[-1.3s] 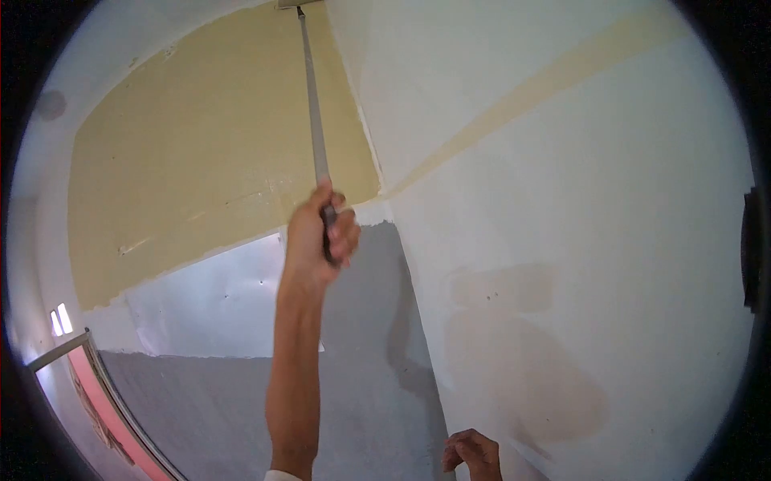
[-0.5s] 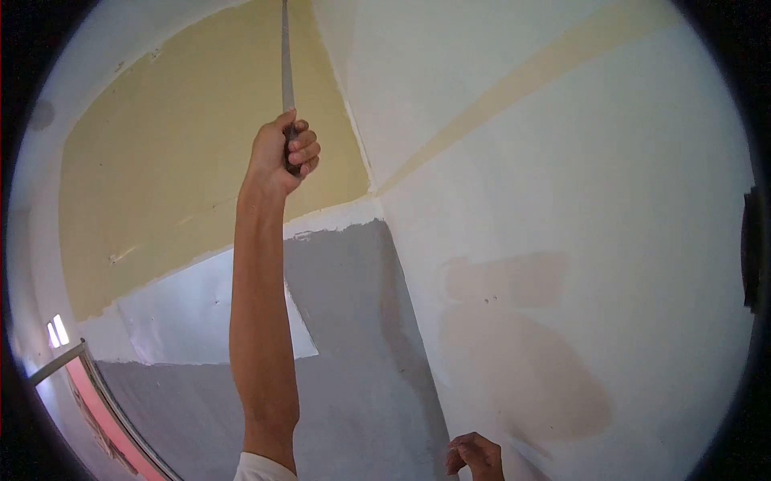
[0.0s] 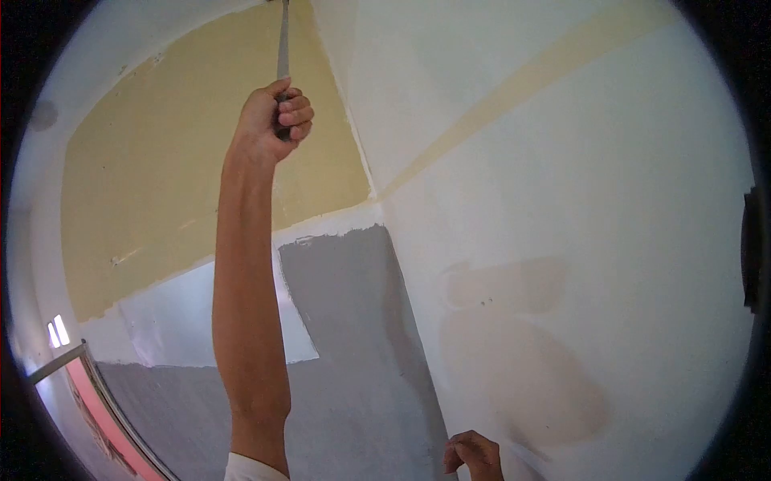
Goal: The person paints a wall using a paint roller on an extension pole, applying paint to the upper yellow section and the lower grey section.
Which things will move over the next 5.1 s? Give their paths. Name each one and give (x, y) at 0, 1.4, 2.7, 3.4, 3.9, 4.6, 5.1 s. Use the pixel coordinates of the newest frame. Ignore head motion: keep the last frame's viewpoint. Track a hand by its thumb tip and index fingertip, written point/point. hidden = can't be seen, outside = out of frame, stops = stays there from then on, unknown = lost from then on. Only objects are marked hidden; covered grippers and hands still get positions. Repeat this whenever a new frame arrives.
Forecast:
paint roller on extension pole: (283, 51) (239, 27) (204, 46) (186, 63) (214, 79) (234, 173) (339, 258)
left hand: (290, 77)/(289, 91) (227, 38)/(222, 56) (202, 58)/(206, 70) (182, 82)/(180, 103) (206, 100)/(207, 121) (269, 293)/(277, 326) outside
right hand: (462, 442)/(451, 449) (446, 465)/(431, 472) (396, 466)/(387, 471) (377, 466)/(370, 469) (388, 464)/(379, 472) (380, 465)/(371, 466) (398, 450)/(395, 446)

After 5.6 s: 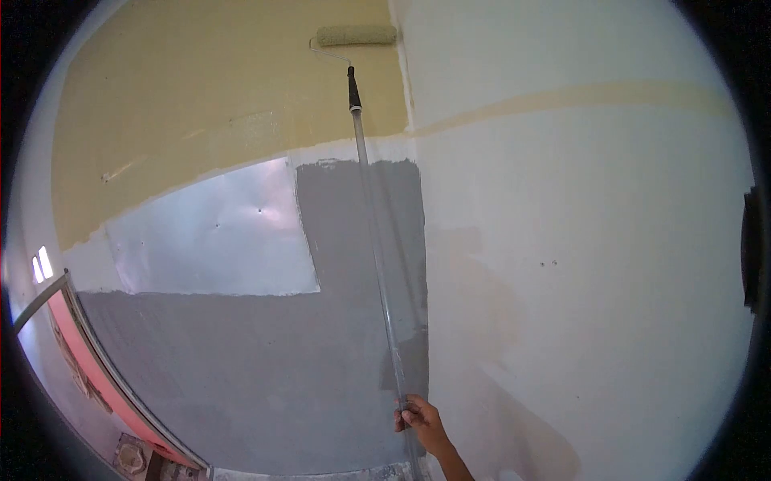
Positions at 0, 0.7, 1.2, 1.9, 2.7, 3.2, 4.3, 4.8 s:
paint roller on extension pole: (375, 234) (369, 253) (358, 256) (356, 241) (364, 242) (357, 229) (365, 215) (344, 200)
left hand: outside (378, 277)/(382, 281) (364, 292)/(372, 305) (355, 281)/(368, 299) (369, 282)/(374, 297) (352, 260)/(361, 286) (370, 387)/(381, 391) unknown
right hand: (403, 412)/(397, 404) (403, 468)/(400, 459) (393, 294)/(393, 299) (338, 189)/(351, 197) (346, 189)/(357, 199) (341, 172)/(355, 178) (342, 163)/(357, 171) unknown

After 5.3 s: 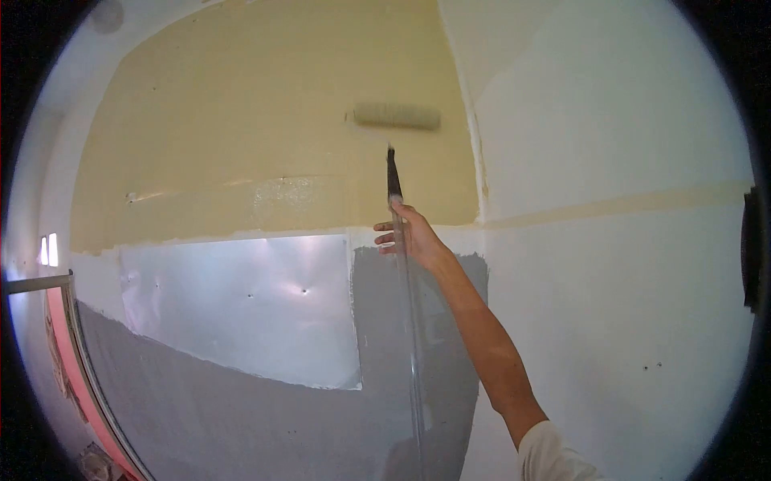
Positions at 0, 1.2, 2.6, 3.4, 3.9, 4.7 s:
paint roller on extension pole: (406, 277) (567, 191) (541, 80) (504, 93) (492, 102) (490, 165)
left hand: (394, 480)/outside (591, 238)/(584, 251) (488, 423)/(487, 438) (454, 450)/(455, 465) (464, 450)/(466, 464) (496, 419)/(492, 406)
right hand: (404, 204)/(395, 213) (623, 415)/(589, 410) (553, 111)/(543, 128) (524, 134)/(500, 149) (510, 141)/(486, 157) (515, 278)/(487, 290)

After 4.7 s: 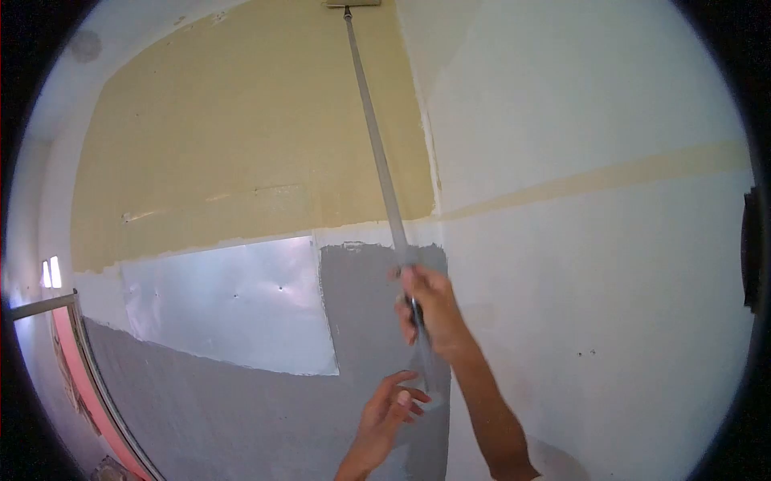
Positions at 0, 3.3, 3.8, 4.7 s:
paint roller on extension pole: (384, 174) (208, 263) (268, 128) (408, 46)
left hand: (404, 389)/(412, 381) outside/(198, 477) (274, 193)/(268, 159) (439, 85)/(397, 67)
right hand: (410, 269)/(393, 279) (236, 262)/(236, 254) (393, 377)/(380, 375) (517, 473)/outside

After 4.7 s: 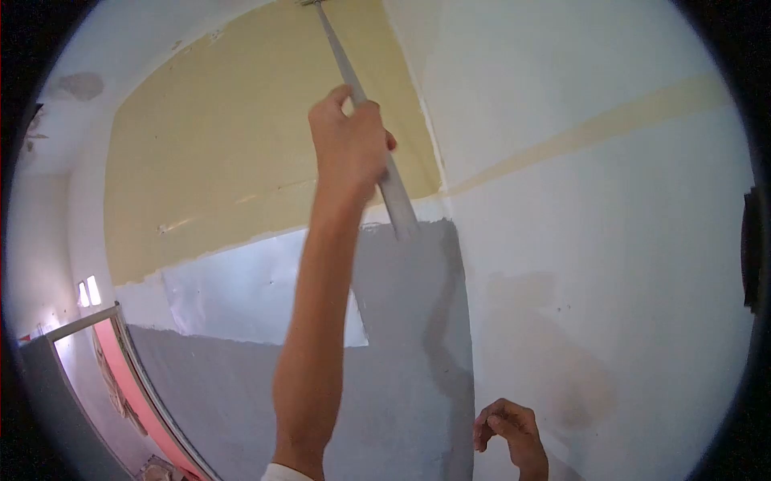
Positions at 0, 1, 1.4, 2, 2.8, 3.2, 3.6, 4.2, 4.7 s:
paint roller on extension pole: (352, 82) (336, 27) (329, 48) (326, 100) (331, 225) (369, 260) (334, 259) (287, 257) (251, 256)
left hand: (372, 110)/(351, 95) (332, 50)/(333, 58) (330, 84)/(335, 84) (334, 164)/(321, 140) (363, 382)/(338, 355) (375, 432)/(361, 418) (347, 430)/(334, 415) unknown
right hand: (494, 416)/(482, 425) (508, 431)/(495, 446) (498, 440)/(485, 448) (494, 439)/(482, 453) (431, 331)/(427, 342) (350, 206)/(356, 213) (322, 197)/(324, 204) unknown

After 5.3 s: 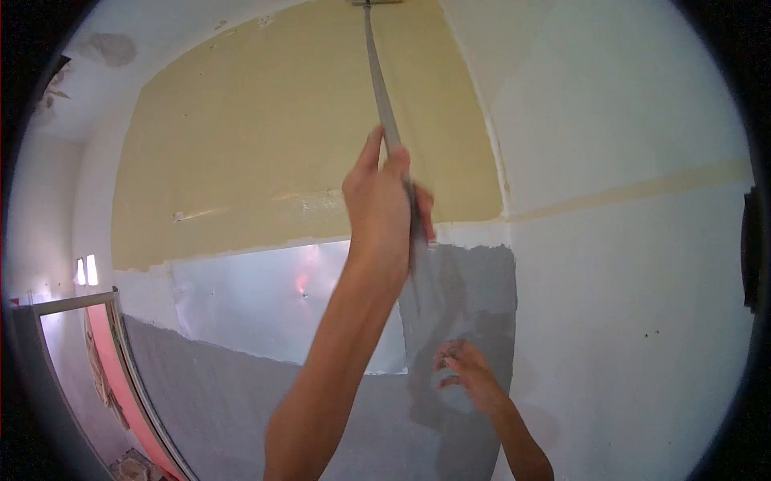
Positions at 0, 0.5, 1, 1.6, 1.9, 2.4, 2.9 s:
paint roller on extension pole: (388, 120) (481, 136) (466, 63) (475, 44) (497, 73) (462, 35) (438, 207)
left hand: (399, 147)/(385, 137) (508, 177)/(476, 161) (484, 89)/(451, 83) (494, 67)/(462, 59) (520, 116)/(481, 98) (473, 61)/(443, 53) (469, 385)/(445, 356)
right hand: (450, 358)/(445, 350) (556, 402)/(550, 404) (566, 420)/(559, 426) (584, 432)/(569, 442) (598, 443)/(580, 455) (588, 447)/(575, 461) (559, 465)/(548, 476)

